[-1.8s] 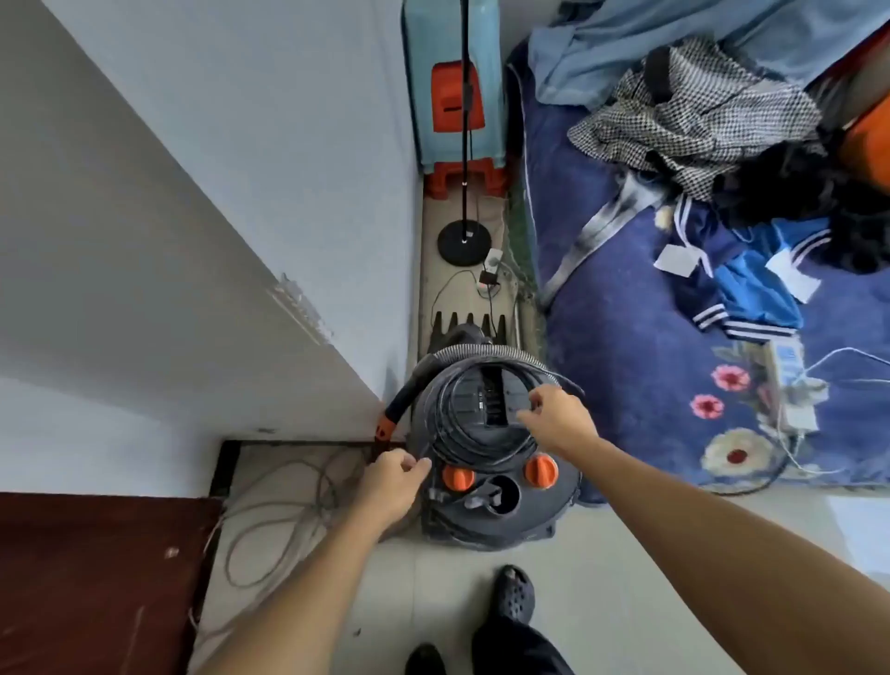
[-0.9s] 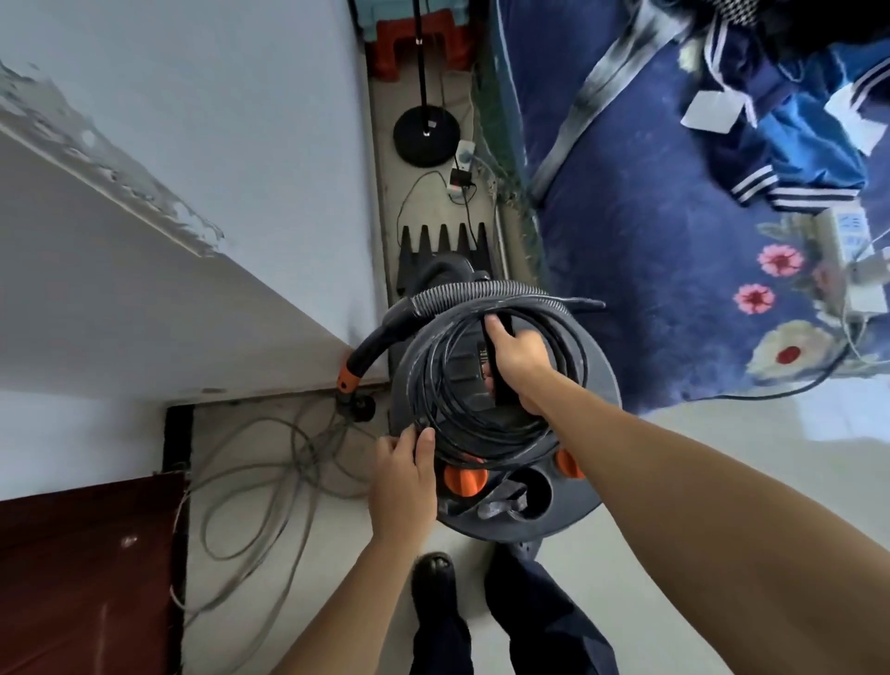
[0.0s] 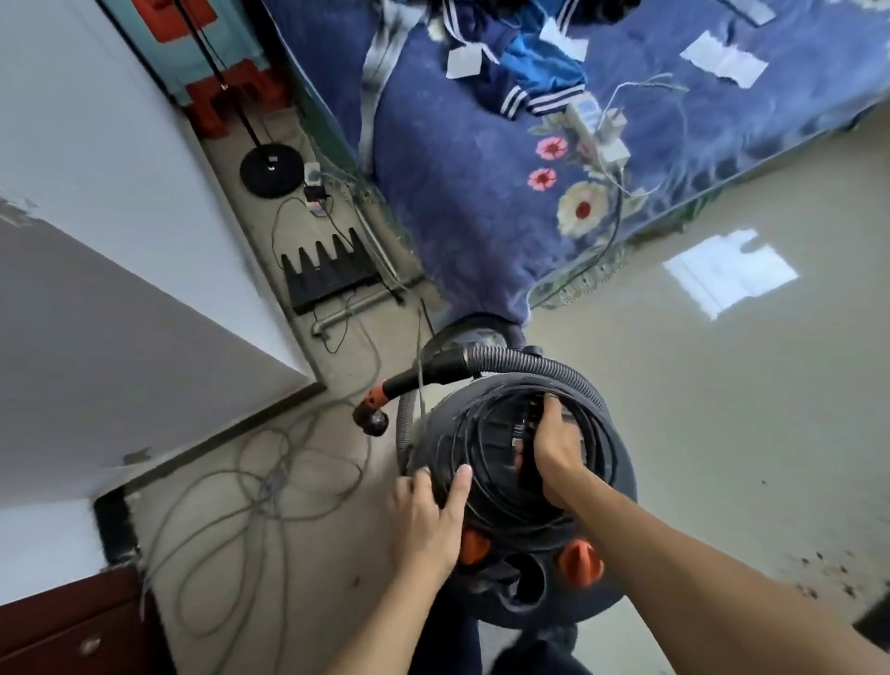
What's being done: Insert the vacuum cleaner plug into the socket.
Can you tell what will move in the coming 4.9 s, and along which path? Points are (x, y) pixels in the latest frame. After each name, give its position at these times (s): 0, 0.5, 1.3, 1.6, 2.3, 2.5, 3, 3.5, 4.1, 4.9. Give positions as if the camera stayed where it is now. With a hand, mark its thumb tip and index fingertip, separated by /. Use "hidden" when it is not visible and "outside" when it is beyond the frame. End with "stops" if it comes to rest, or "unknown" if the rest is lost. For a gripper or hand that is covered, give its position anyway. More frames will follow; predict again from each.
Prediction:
gray canister vacuum cleaner: (521, 494) (645, 521) (780, 320) (823, 283) (839, 232) (849, 220) stops
black power cord with plug: (508, 518) (648, 533) (797, 304) (850, 263) (873, 208) (877, 197) outside outside outside outside
gray ribbed vacuum hose with brush nozzle: (494, 358) (664, 375) (815, 212) (866, 190) (842, 146) stops
round orange knob: (581, 562) (693, 601) (830, 360) (872, 319) outside outside stops
round orange knob: (473, 547) (607, 434) (770, 296) (820, 253) (837, 207) (847, 194) stops
left hand: (463, 467)/(428, 468) (639, 463)/(583, 448) (805, 239)/(755, 252) (851, 204)/(810, 211) (871, 148)/(811, 172) (886, 154)/(847, 165) outside outside outside outside
right hand: (554, 395)/(516, 429) (721, 429)/(671, 448) (886, 245)/(835, 258) outside outside outside outside outside outside outside

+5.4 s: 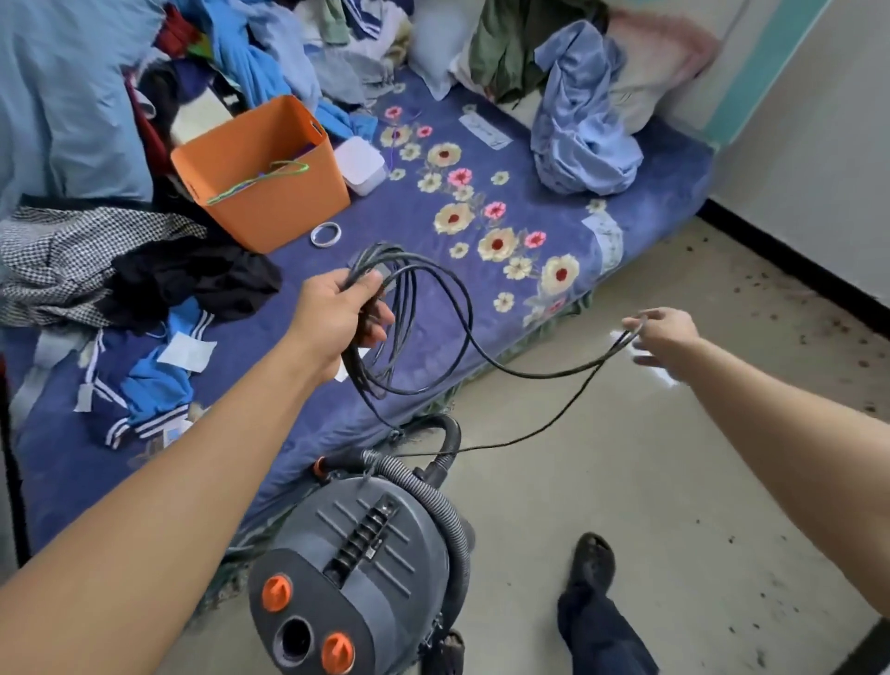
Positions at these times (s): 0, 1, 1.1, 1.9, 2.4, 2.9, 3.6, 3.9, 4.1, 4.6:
black power cord with plug: (400, 306) (558, 133) (561, 155) (765, 78) outside outside outside outside outside outside
left hand: (376, 272)/(381, 292) (555, 120)/(555, 125) (561, 137)/(561, 150) (785, 23)/(781, 53) outside outside outside outside outside outside
right hand: (620, 327)/(628, 324) (705, 181)/(728, 212) (758, 164)/(777, 195) (740, 192)/(767, 168) outside outside outside outside outside outside

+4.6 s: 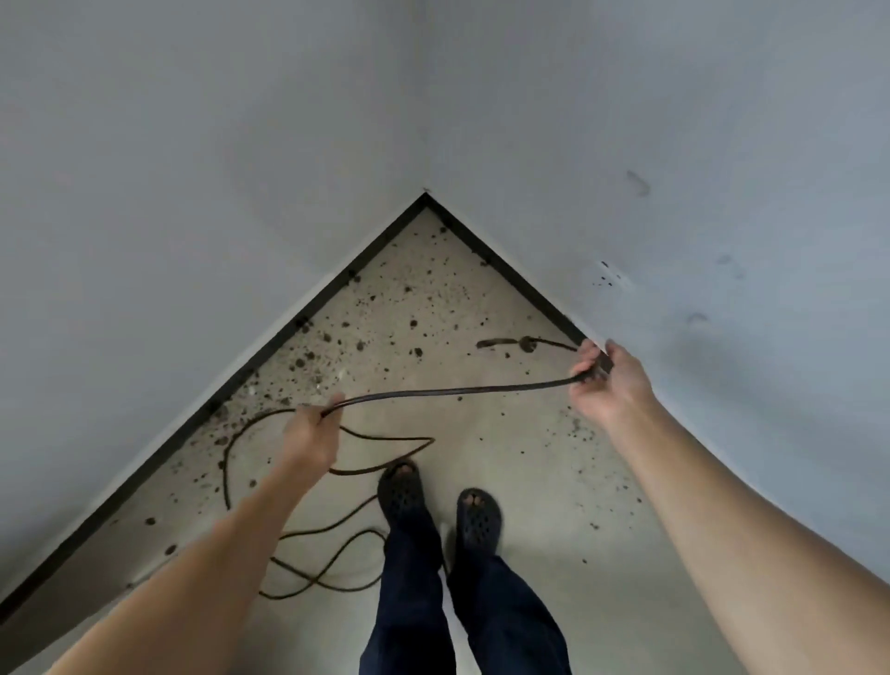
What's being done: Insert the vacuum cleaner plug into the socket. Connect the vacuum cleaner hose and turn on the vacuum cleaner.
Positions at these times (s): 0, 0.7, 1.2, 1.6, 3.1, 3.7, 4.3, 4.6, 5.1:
black power cord with plug: (452, 391) (519, 397) (517, 366) (494, 358) (500, 332) (495, 326) (453, 347) outside outside
left hand: (338, 396)/(341, 430) (458, 440)/(473, 433) (424, 345)/(415, 375) (423, 346)/(423, 368) (444, 339)/(442, 357) (447, 327)/(446, 343) (403, 374)/(399, 361) (363, 462)/(365, 452) outside
right hand: (605, 342)/(587, 345) (609, 356)/(615, 346) (665, 374)/(643, 371) (584, 316)/(586, 313) (596, 290)/(590, 288) (597, 287)/(595, 289) (582, 352)/(587, 351) (519, 416)/(515, 421) outside

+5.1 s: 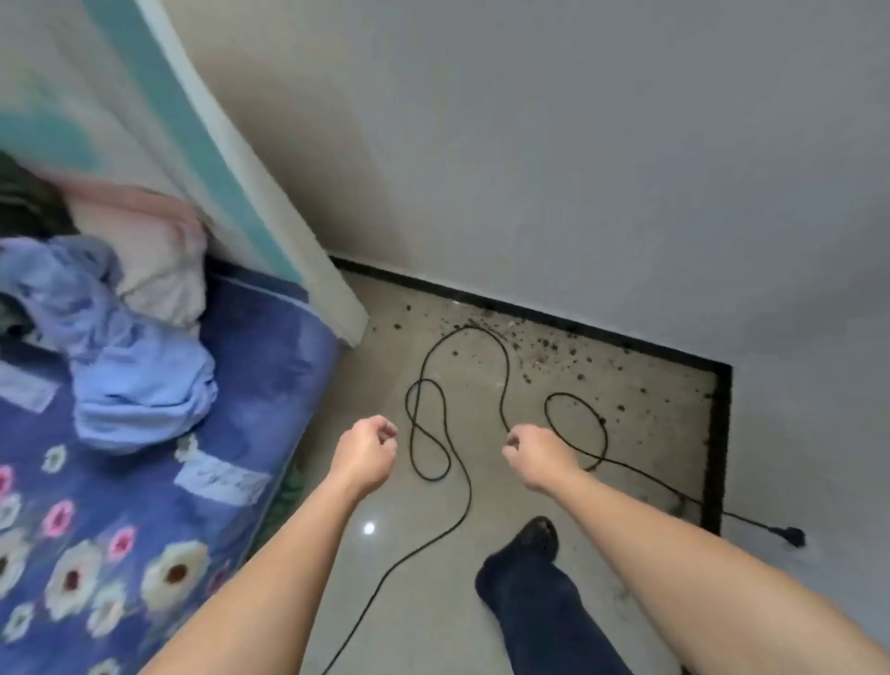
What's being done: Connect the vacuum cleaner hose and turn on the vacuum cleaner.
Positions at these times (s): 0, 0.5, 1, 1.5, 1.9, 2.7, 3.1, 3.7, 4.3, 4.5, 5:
left hand: (387, 443)/(398, 438) outside outside outside outside outside outside outside outside outside outside
right hand: (506, 443)/(505, 443) outside outside outside outside outside outside outside outside outside outside

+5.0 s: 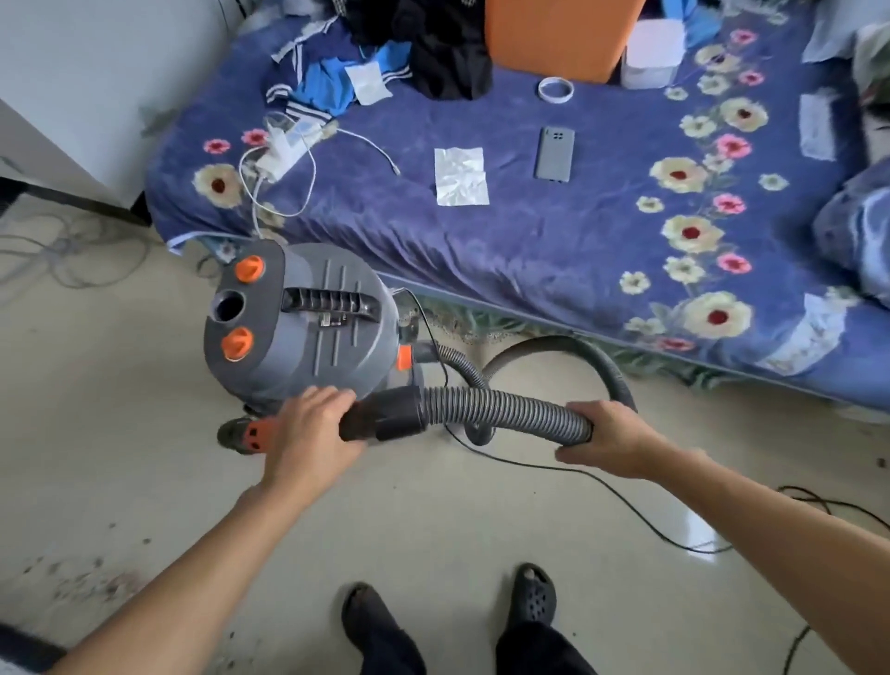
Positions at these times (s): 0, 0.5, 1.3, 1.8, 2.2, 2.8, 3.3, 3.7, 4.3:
gray ribbed vacuum hose with brush nozzle: (480, 408) (529, 568) (414, 493) (375, 449) (308, 418) (304, 414) (312, 411) (315, 410) (322, 402)
left hand: (361, 444)/(352, 422) (451, 466)/(437, 465) (404, 486)/(421, 458) (271, 386)/(267, 386) (228, 334)/(219, 360) (241, 339)/(229, 349) (237, 339)/(231, 353) (237, 335)/(229, 357) (250, 259)/(241, 277)
right hand: (559, 459)/(571, 442) (565, 633)/(544, 576) (518, 475)/(523, 466) (454, 402)/(457, 390) (383, 368)/(375, 350) (370, 363)/(360, 347) (370, 365)/(362, 343) (374, 364)/(363, 342) (378, 357)/(369, 343)

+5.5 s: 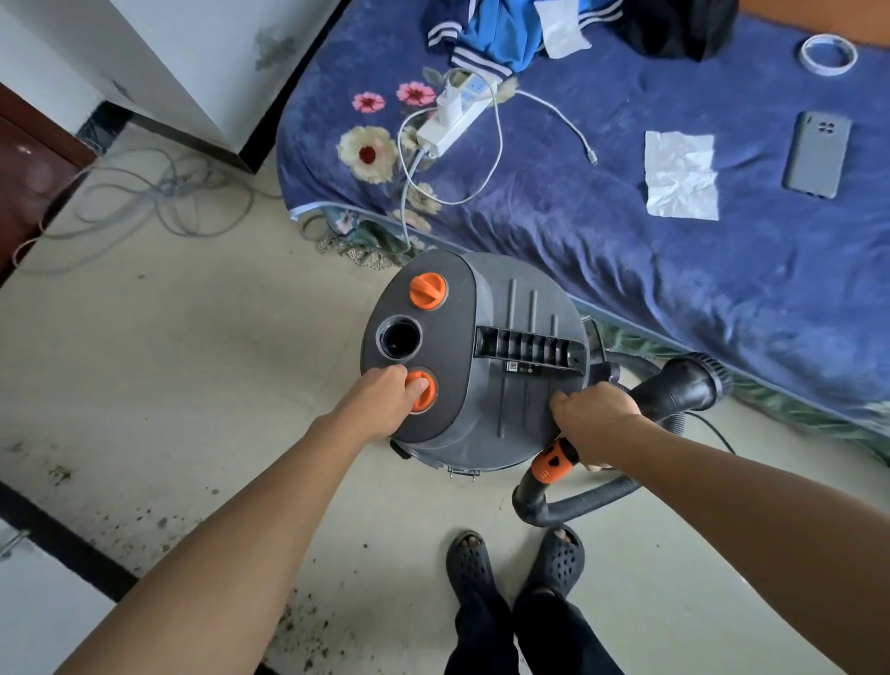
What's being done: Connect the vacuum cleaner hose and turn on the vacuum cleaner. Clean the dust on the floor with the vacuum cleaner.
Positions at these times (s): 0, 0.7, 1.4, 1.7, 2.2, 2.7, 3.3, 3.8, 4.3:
gray ribbed vacuum hose with brush nozzle: (542, 512) (655, 545) outside outside outside outside outside outside outside
left hand: (419, 375)/(396, 392) (519, 431)/(505, 433) outside outside outside outside outside outside outside
right hand: (592, 437)/(573, 404) (788, 517)/(779, 510) outside outside outside outside outside unknown

